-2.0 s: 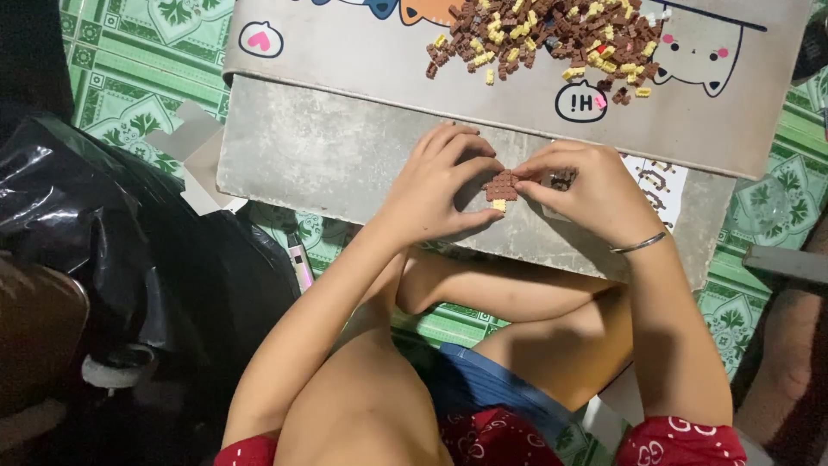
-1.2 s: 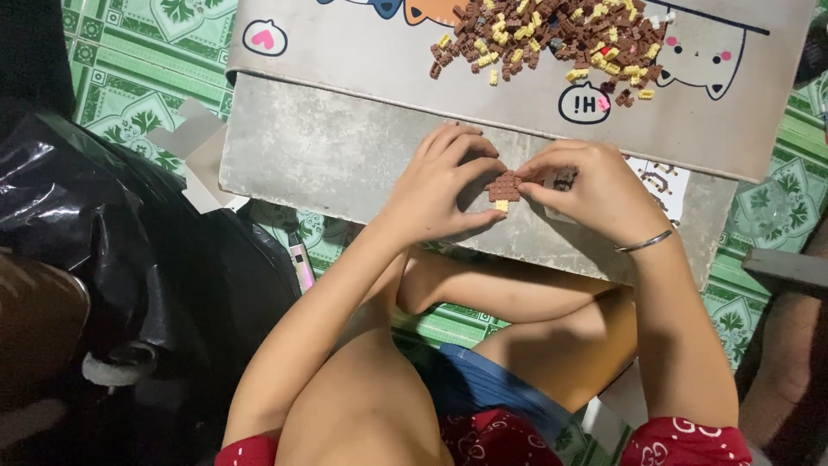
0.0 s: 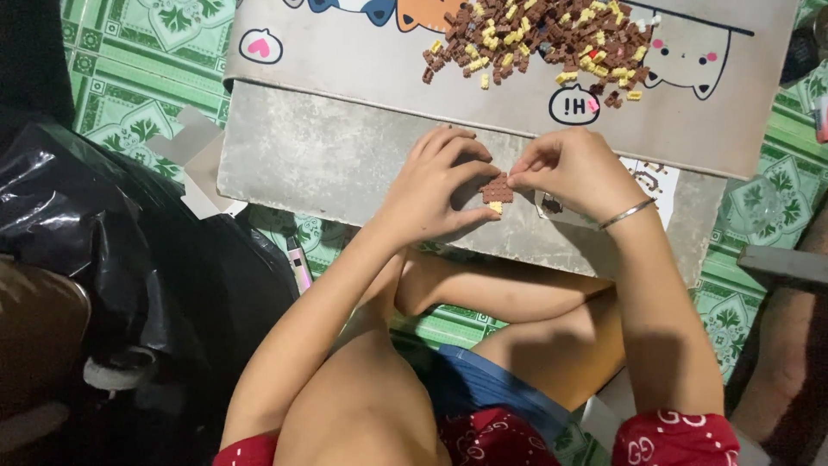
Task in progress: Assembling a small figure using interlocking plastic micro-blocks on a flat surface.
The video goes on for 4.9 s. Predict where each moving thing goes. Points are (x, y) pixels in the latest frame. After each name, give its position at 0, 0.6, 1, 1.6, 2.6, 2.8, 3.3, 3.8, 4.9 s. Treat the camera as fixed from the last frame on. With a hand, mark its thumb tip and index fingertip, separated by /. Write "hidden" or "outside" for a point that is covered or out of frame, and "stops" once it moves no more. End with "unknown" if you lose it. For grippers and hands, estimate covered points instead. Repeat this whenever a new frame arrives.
small brown micro-block: hidden hidden (603, 83) (511, 180) (509, 181) (504, 176) hidden hidden hidden
square yellow micro-block: hidden (587, 170) (587, 170) (587, 170) (587, 170) (587, 170) (589, 172) (585, 177) (572, 200)
left hand: (500, 218)/(492, 174) (498, 210)/(496, 171) (482, 209)/(506, 171) (492, 200)/(498, 173) (491, 201)/(496, 174) (491, 198)/(493, 174) (492, 216)/(498, 166) (494, 212)/(514, 173) (495, 212)/(501, 170)
right hand: (515, 185)/(514, 178) (610, 80)/(607, 82) (604, 83)/(602, 81) (526, 189)/(519, 184) (522, 194)/(517, 187) (522, 201)/(510, 183) (588, 192)/(588, 165) (585, 186)/(590, 173) (573, 205)/(577, 192)

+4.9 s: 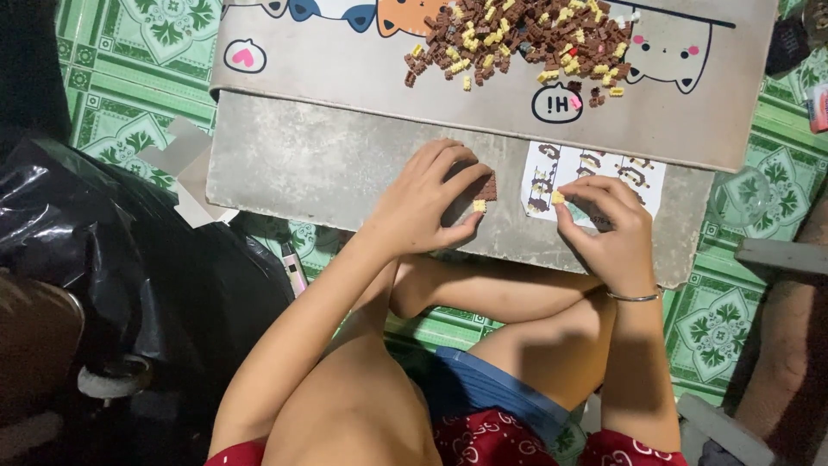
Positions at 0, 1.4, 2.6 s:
square yellow micro-block: (558, 198) (522, 197) (499, 206)
right hand: (559, 204)/(562, 190) (525, 204)/(523, 193) (502, 216)/(502, 211)

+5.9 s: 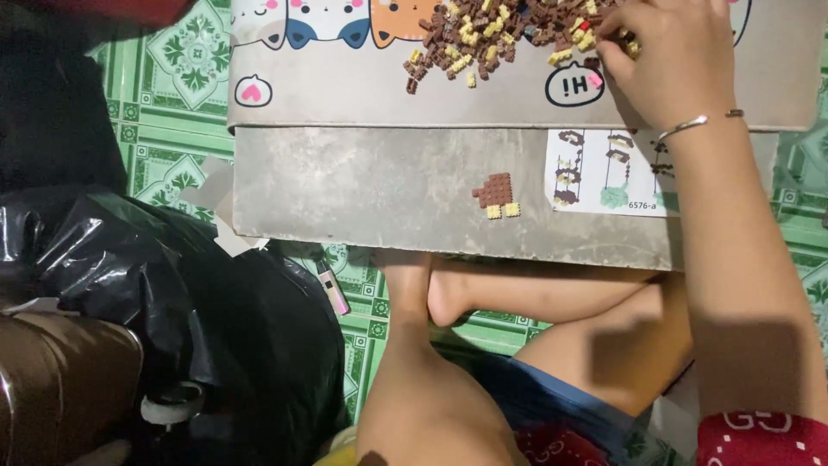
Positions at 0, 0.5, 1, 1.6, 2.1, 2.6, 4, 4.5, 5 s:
brown and yellow micro-block assembly: (497, 194) (497, 194) (497, 194) (494, 179) stops
square yellow micro-block: (511, 210) (511, 210) (511, 210) (487, 199) (487, 191) stops
small brown micro-block: hidden hidden hidden (527, 191) (506, 197) (491, 192) stops
right hand: (602, 36)/(606, 32) (582, 51)/(572, 42) (554, 60)/(563, 56) (535, 196)/(531, 186) (516, 204)/(507, 196) (498, 196)/(494, 189) (496, 193)/(490, 189) (516, 200)/(495, 197) (526, 196)/(521, 186)

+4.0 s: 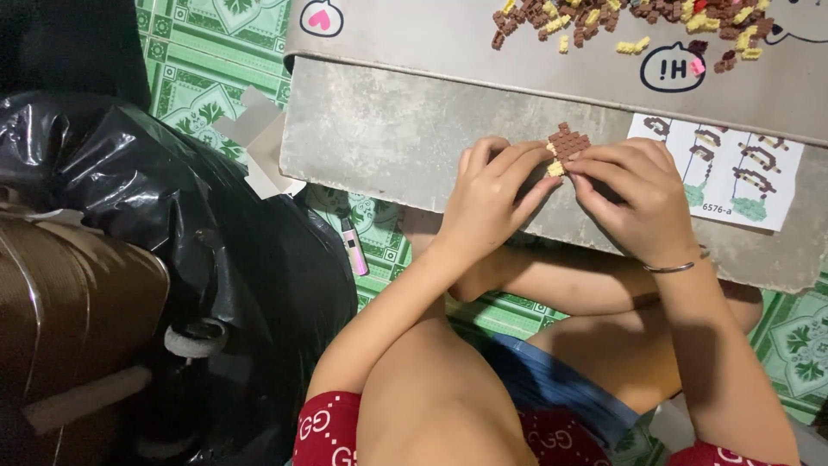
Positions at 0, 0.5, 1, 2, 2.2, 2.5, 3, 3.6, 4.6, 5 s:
brown and yellow micro-block assembly: (567, 146) (568, 147) (567, 151) (565, 150) (565, 150) (564, 150) (565, 150) (561, 147) (553, 175) (552, 174)
square yellow micro-block: (555, 168) (556, 170) (553, 170) (553, 170) (553, 170) (552, 170) (552, 170) (551, 168) (559, 188) (559, 188)
left hand: (558, 181)/(548, 155) (555, 180)/(551, 156) (554, 181)/(551, 153) (553, 180)/(548, 154) (553, 180)/(548, 153) (552, 180)/(547, 154) (552, 180)/(546, 154) (553, 180)/(546, 154) (567, 197)/(557, 151) (566, 195)/(560, 144)
right hand: (574, 172)/(569, 166) (594, 182)/(574, 175) (604, 180)/(602, 168) (582, 167)/(577, 163) (581, 169)/(577, 163) (581, 169)/(577, 163) (581, 168)/(578, 163) (581, 177)/(572, 164) (735, 78)/(772, 33) (755, 44)/(761, 35)

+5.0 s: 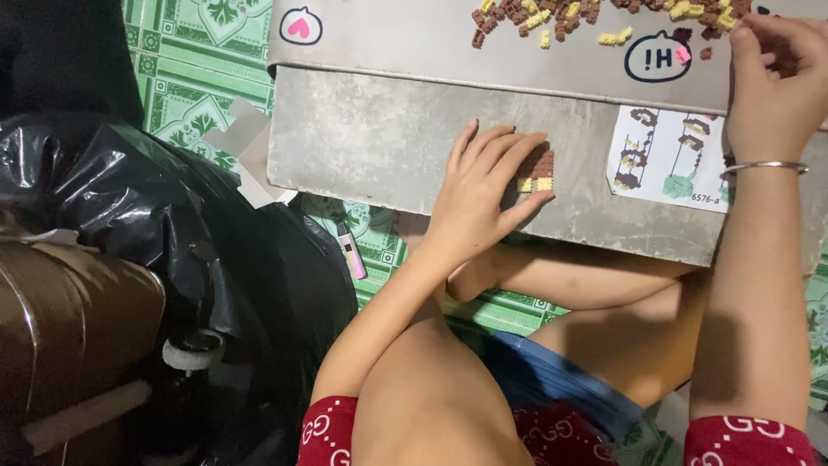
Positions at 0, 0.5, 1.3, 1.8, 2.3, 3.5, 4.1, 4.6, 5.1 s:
narrow brown micro-block: hidden hidden hidden hidden hidden hidden (638, 106) (583, 156) (569, 158)
right hand: (743, 26)/(749, 17) (760, 30)/(760, 17) (776, 34)/(784, 27) (759, 33)/(777, 28) (759, 41)/(780, 20) (718, 16)/(719, 15) (653, 92)/(643, 92) (590, 166)/(585, 139) (577, 159)/(580, 150)

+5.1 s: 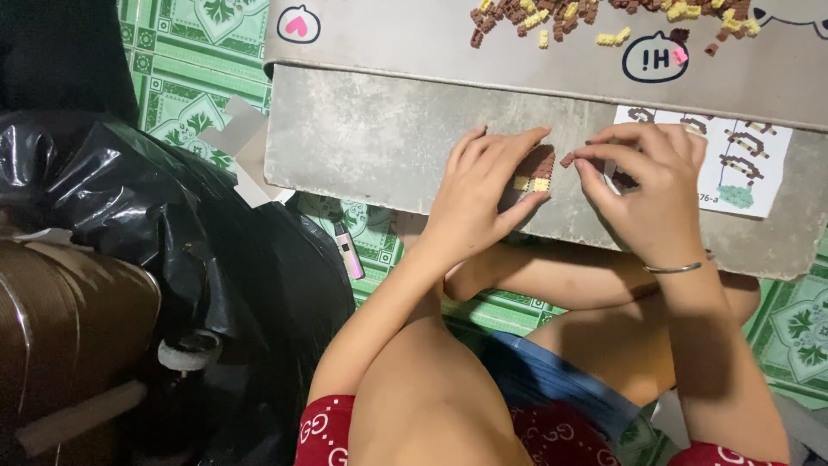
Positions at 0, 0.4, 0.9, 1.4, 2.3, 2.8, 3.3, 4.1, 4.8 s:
narrow brown micro-block: (568, 159) (564, 162) (554, 173) stops
right hand: (576, 160)/(579, 151) (564, 166)/(567, 158) (557, 179)/(558, 168) (556, 178)/(557, 167) (559, 178)/(558, 165) (559, 177)/(559, 164) (558, 178)/(559, 165) (556, 182)/(556, 166) (562, 204)/(553, 177)

